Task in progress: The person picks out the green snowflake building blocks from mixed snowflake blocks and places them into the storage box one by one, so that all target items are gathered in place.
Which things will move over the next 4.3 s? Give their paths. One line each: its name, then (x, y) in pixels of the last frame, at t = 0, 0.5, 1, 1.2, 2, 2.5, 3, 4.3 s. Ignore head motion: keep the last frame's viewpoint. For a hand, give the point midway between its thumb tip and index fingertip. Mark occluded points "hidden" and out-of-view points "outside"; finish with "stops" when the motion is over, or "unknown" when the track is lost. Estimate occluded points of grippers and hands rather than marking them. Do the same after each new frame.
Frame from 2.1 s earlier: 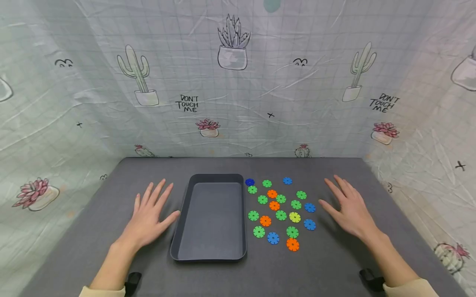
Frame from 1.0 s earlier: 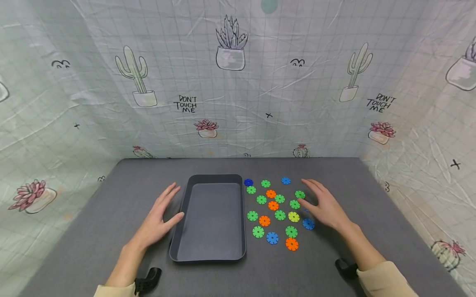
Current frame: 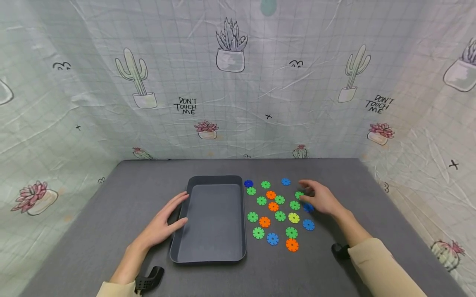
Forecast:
green snowflake block: (299, 196) (299, 196) (299, 196) (299, 196) (298, 193) (277, 187) (257, 183) (218, 180)
right hand: (299, 190) (296, 193) (297, 195) (296, 196) (298, 191) (277, 185) (257, 181) (218, 178)

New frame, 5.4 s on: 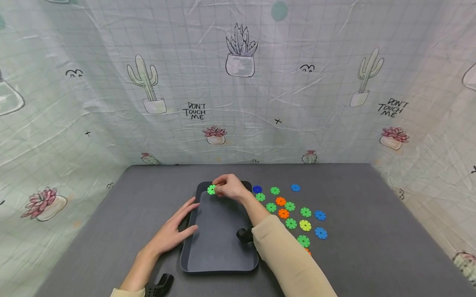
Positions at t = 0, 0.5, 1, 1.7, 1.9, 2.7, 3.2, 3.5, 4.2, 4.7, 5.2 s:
right hand: (211, 188) (210, 192) (209, 194) (207, 192) (208, 191) (216, 183) (226, 180) (236, 180) (259, 190) (277, 195) (286, 198)

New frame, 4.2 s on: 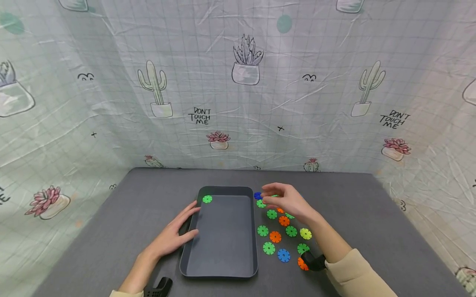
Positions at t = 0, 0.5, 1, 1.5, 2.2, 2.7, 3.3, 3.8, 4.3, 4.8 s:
right hand: (262, 196) (279, 201) (288, 204) (295, 207) (302, 213) (304, 218) (304, 221) (303, 222) (303, 220) (303, 215)

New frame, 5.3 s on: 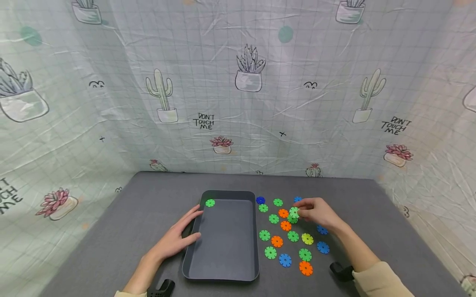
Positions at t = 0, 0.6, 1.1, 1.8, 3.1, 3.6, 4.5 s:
green snowflake block: (295, 212) (277, 205) (264, 201) (241, 201) (216, 204) (213, 208) (210, 211)
right hand: (295, 211) (278, 204) (264, 200) (242, 200) (217, 204) (214, 207) (210, 211)

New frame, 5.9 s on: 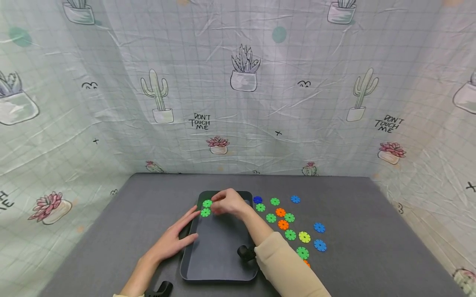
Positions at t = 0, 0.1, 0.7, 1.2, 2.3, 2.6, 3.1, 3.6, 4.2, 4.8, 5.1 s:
right hand: (210, 205) (211, 204) (222, 199) (237, 201) (267, 209) (277, 209) (285, 209) (287, 209) (288, 214) (288, 219) (288, 220)

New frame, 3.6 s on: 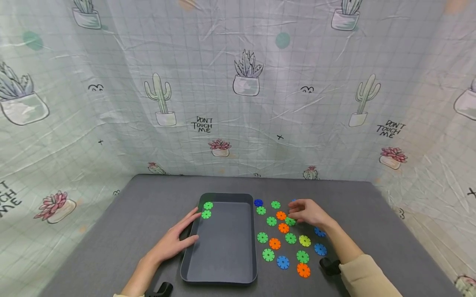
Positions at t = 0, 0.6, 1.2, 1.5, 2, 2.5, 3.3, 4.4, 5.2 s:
green snowflake block: (290, 221) (290, 221) (290, 220) (291, 220) (291, 220) (291, 214) (275, 206) (237, 205) (217, 209)
right hand: (288, 213) (289, 218) (288, 222) (289, 223) (291, 220) (291, 213) (276, 206) (238, 204) (217, 209)

